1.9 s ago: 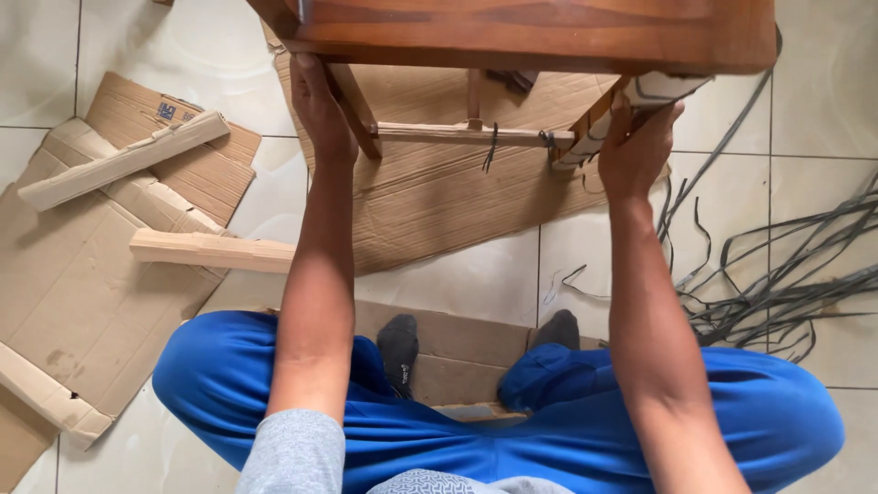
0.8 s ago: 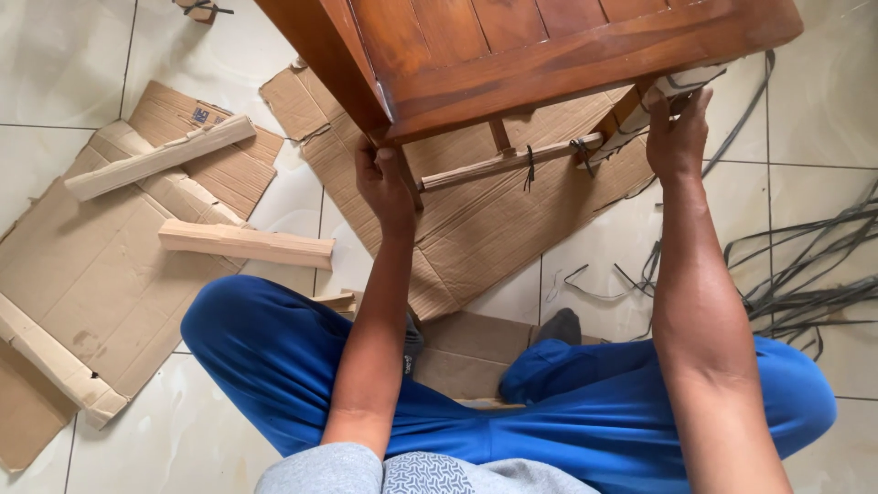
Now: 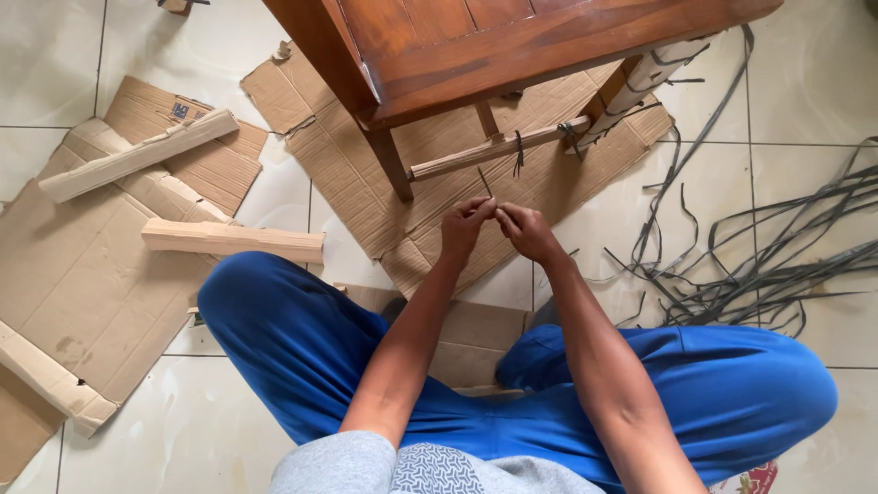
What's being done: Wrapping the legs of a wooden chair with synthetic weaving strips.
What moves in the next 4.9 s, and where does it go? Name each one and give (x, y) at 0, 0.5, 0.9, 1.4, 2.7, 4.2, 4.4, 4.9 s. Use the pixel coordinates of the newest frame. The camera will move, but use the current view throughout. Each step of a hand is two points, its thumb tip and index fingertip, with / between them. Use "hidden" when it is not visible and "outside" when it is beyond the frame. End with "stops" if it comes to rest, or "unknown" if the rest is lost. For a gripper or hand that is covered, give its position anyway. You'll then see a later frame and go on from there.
short black weaving strip: (490, 196) (476, 215) (478, 217) (510, 199) (487, 193) (485, 207) stops
left hand: (497, 204)/(493, 200) (426, 187)/(425, 189) (428, 187)/(428, 188) (496, 211)/(500, 195) (488, 205)/(486, 205) (470, 175)/(466, 170) (470, 173)/(463, 171) (469, 180)/(464, 179)
right hand: (496, 212)/(497, 227) (510, 219)/(510, 225) (518, 218)/(519, 222) (519, 198)/(519, 200) (510, 220)/(509, 213) (495, 209)/(492, 218) (494, 211)/(488, 220) (494, 217)/(485, 221)

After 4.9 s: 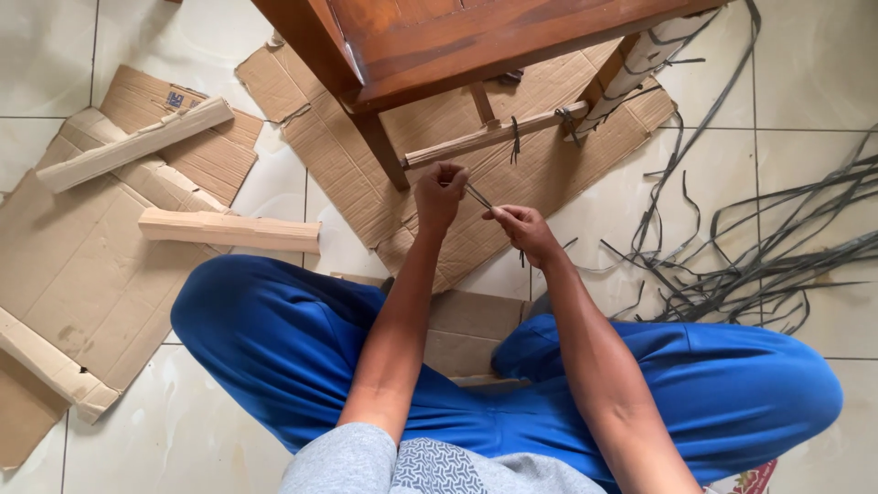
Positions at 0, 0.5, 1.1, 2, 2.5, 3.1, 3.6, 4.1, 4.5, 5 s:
short black weaving strip: (483, 202) (504, 185) (493, 155) (487, 144) (485, 144) (488, 133) stops
left hand: (470, 173)/(464, 172) (470, 140)/(469, 127) (465, 122)/(457, 127) (488, 116)/(474, 130) (491, 116)/(472, 144) (490, 134)/(478, 137) (491, 134)/(482, 137) (492, 130)/(495, 128) stops
right hand: (495, 211)/(486, 215) (508, 188)/(502, 188) (487, 151)/(482, 152) (493, 151)/(494, 146) (487, 149)/(488, 146) (490, 133)/(493, 131) (491, 134)/(493, 132) (495, 138)/(498, 137) (493, 145)/(492, 142) (495, 134)/(495, 132)

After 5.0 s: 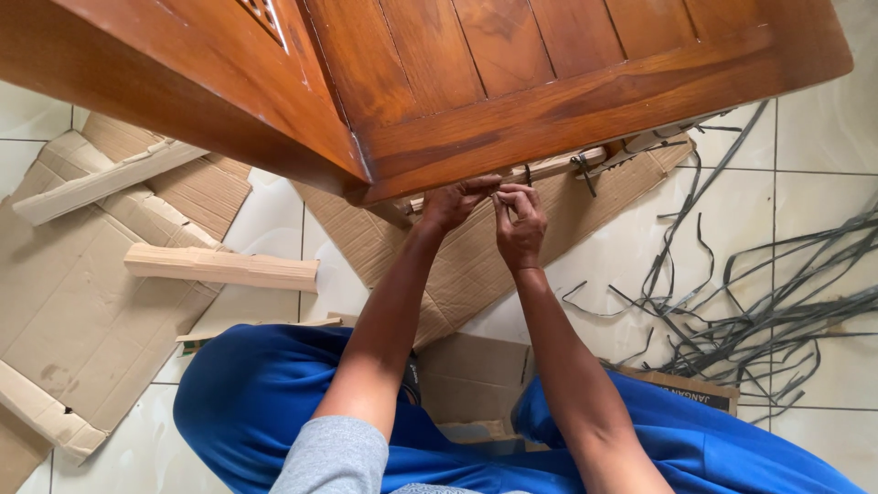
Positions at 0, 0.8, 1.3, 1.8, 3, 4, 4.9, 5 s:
left hand: (490, 190)/(499, 178) (477, 189)/(481, 187) (492, 189)/(483, 188) (496, 183)/(482, 189) (494, 183)/(479, 192) (499, 201)/(488, 189) (486, 182)/(473, 179) (484, 181)/(469, 180)

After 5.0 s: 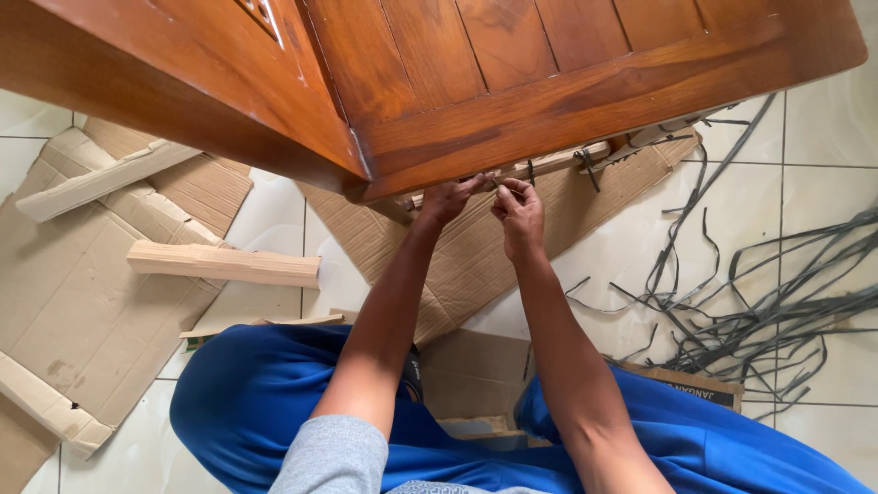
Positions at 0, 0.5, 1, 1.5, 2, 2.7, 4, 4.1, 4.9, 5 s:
left hand: (487, 178)/(472, 177) (470, 186)/(477, 174) (476, 182)/(469, 174) (479, 176)/(470, 174) (467, 172)/(465, 176) (477, 178)/(474, 169) (482, 188)/(471, 181) (483, 188)/(472, 180) (492, 188)/(470, 182) (491, 186)/(469, 182)
right hand: (501, 188)/(505, 182) (506, 180)/(512, 172) (509, 201)/(509, 191) (498, 194)/(497, 190) (497, 191)/(494, 196) (499, 185)/(500, 189) (492, 181)/(489, 181) stops

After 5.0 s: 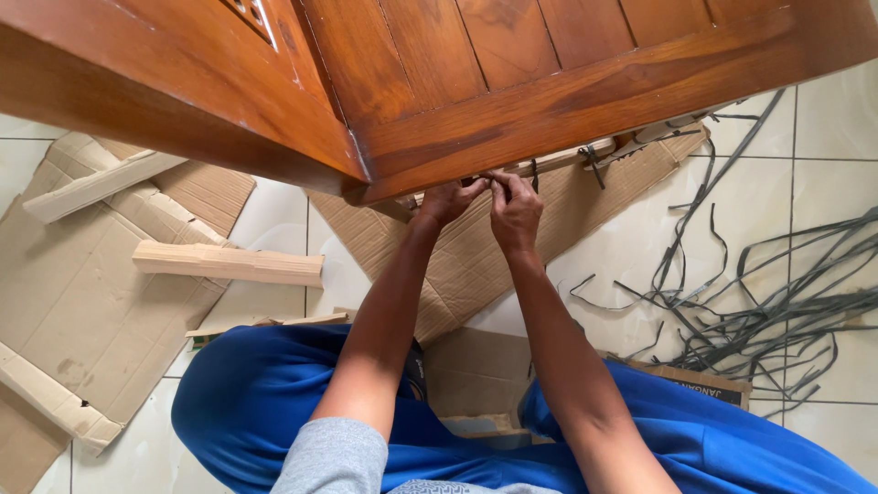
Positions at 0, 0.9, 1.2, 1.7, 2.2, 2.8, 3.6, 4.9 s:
short black weaving strip: (487, 177) (488, 175) (485, 175) (486, 176) (486, 179) (490, 188) (489, 180) (485, 201)
left hand: (496, 184)/(474, 179) (493, 178)/(471, 189) (492, 178)/(472, 186) (491, 184)/(480, 180) (487, 185)/(488, 180) (488, 184)/(480, 182) (484, 183)/(486, 179) (521, 295)/(533, 295)
right hand: (492, 181)/(491, 175) (494, 184)/(491, 177) (491, 185)/(490, 177) (490, 185)/(491, 178) (488, 186)/(490, 179) (492, 191)/(491, 195) (492, 208)/(491, 208) (568, 321)/(566, 312)

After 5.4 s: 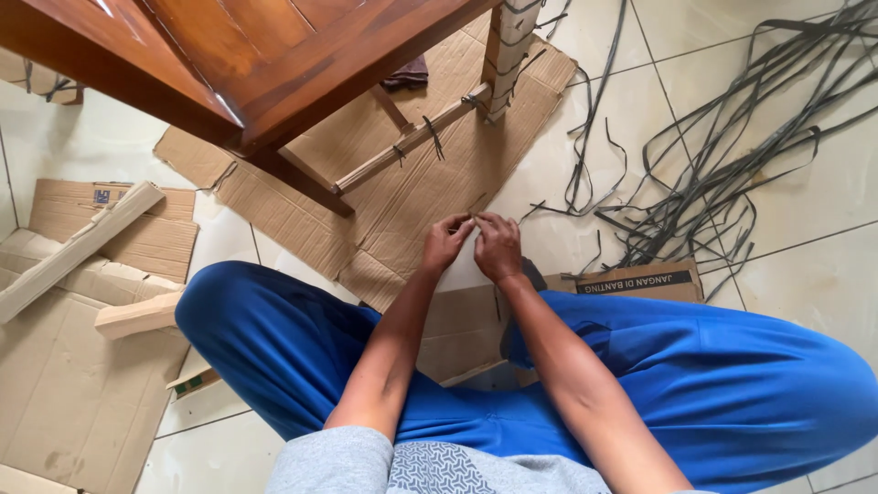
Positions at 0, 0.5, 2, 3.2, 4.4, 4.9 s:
short black weaving strip: (475, 220) (470, 236) (407, 212) (377, 183) (346, 168) (343, 149)
left hand: (474, 224)/(470, 217) (452, 213)/(450, 217) (375, 165)/(374, 160) (376, 169)/(375, 172) (369, 166)/(367, 170) (368, 162)/(368, 168)
right hand: (482, 235)/(475, 222) (458, 236)/(458, 231) (418, 198)/(420, 207) (387, 186)/(385, 180) (378, 176)/(377, 181) (364, 144)/(366, 150)

